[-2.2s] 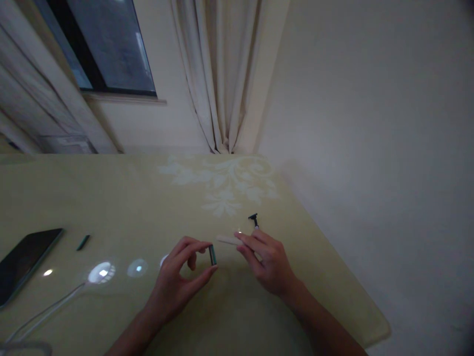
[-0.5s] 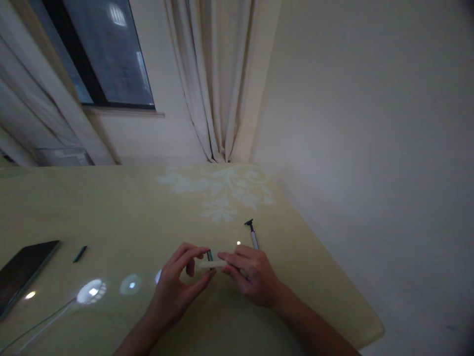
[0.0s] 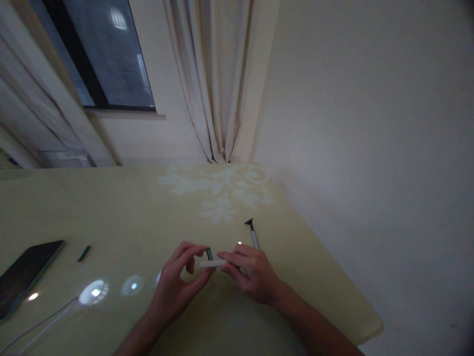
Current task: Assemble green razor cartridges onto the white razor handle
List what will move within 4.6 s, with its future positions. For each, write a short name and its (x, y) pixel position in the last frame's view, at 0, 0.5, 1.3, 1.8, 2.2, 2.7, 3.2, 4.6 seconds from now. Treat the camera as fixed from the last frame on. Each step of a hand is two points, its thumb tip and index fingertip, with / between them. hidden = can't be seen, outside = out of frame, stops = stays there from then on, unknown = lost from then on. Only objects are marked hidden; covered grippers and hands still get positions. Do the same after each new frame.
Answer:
white-handled small brush: (220, 263) (226, 256) (227, 256) (225, 257) (225, 256) (229, 253) stops

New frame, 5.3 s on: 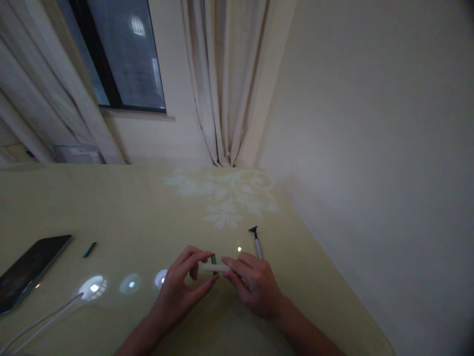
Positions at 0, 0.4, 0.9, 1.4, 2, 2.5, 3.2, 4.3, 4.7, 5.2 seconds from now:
white-handled small brush: (222, 268) (230, 263) (231, 260) (230, 261) (223, 264) (222, 267) (227, 260) (227, 261) (224, 267) (228, 264)
left hand: (213, 272)/(213, 254) (213, 272)/(213, 254) (210, 271)/(212, 253) (210, 270)/(211, 253) (208, 268)/(209, 252) (207, 266)/(209, 250) (206, 265)/(207, 249) (206, 265)/(206, 250) (207, 267)/(207, 251) (209, 270)/(207, 253)

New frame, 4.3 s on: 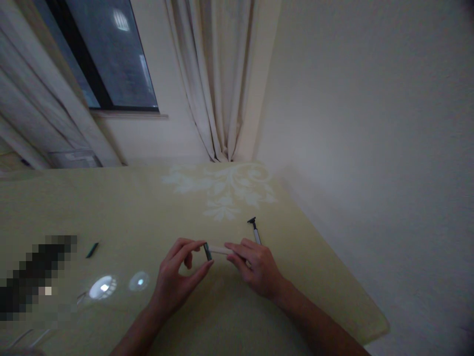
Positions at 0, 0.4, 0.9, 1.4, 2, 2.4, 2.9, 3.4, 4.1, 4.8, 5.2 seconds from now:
white-handled small brush: (227, 251) (224, 257) (228, 254) (221, 260) (224, 255) (223, 256) (223, 257) (221, 261) (222, 260) (229, 254) (222, 263)
right hand: (226, 259)/(221, 248) (225, 260)/(219, 251) (226, 261)/(219, 251) (225, 263)/(218, 253) (224, 260)/(216, 253) (222, 261)/(213, 256) (222, 263)/(212, 256) (221, 266)/(212, 259) (223, 266)/(214, 257) (228, 261)/(219, 252) (225, 267)/(217, 257)

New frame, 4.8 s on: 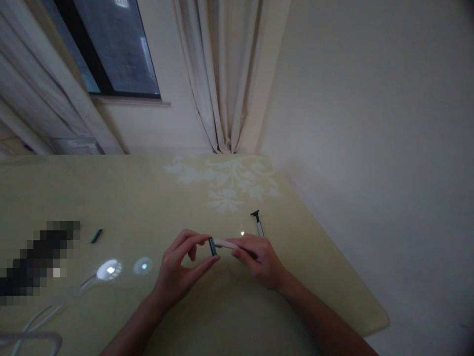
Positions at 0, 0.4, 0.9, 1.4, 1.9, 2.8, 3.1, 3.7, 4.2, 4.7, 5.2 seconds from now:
green razor cartridge: (213, 246) (214, 246) (213, 247) (215, 249) (215, 248) (217, 251) (217, 251) (216, 249) (218, 253) stops
white-handled small brush: (232, 246) (225, 254) (231, 248) (227, 250) (224, 256) (231, 244) (233, 243) (225, 255) (233, 244) (224, 256) (232, 246)

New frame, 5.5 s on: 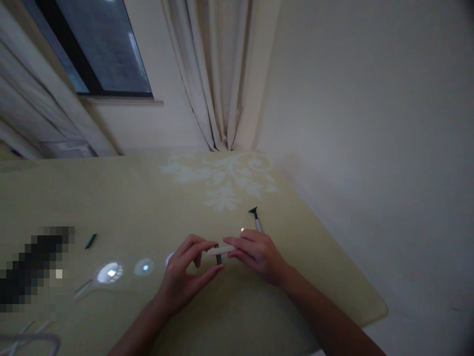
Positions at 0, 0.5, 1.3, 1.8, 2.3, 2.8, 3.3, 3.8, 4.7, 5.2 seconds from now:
white-handled small brush: (227, 249) (235, 239) (234, 242) (231, 246) (236, 242) (235, 244) (233, 247) (228, 265) (234, 248) (226, 255)
right hand: (231, 253)/(224, 239) (236, 245)/(230, 233) (235, 248)/(231, 234) (234, 251)/(229, 237) (238, 246)/(233, 234) (236, 249)/(231, 235) (234, 253)/(229, 238) (232, 265)/(229, 246) (235, 252)/(232, 236) (229, 258)/(226, 240)

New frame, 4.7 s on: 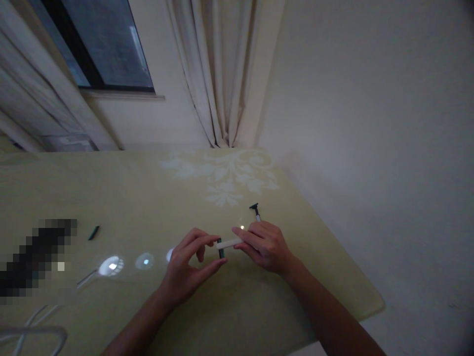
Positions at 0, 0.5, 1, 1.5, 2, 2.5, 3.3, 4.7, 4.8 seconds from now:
white-handled small brush: (234, 242) (226, 249) (234, 240) (230, 244) (232, 244) (231, 244) (236, 241) (230, 242) (226, 247)

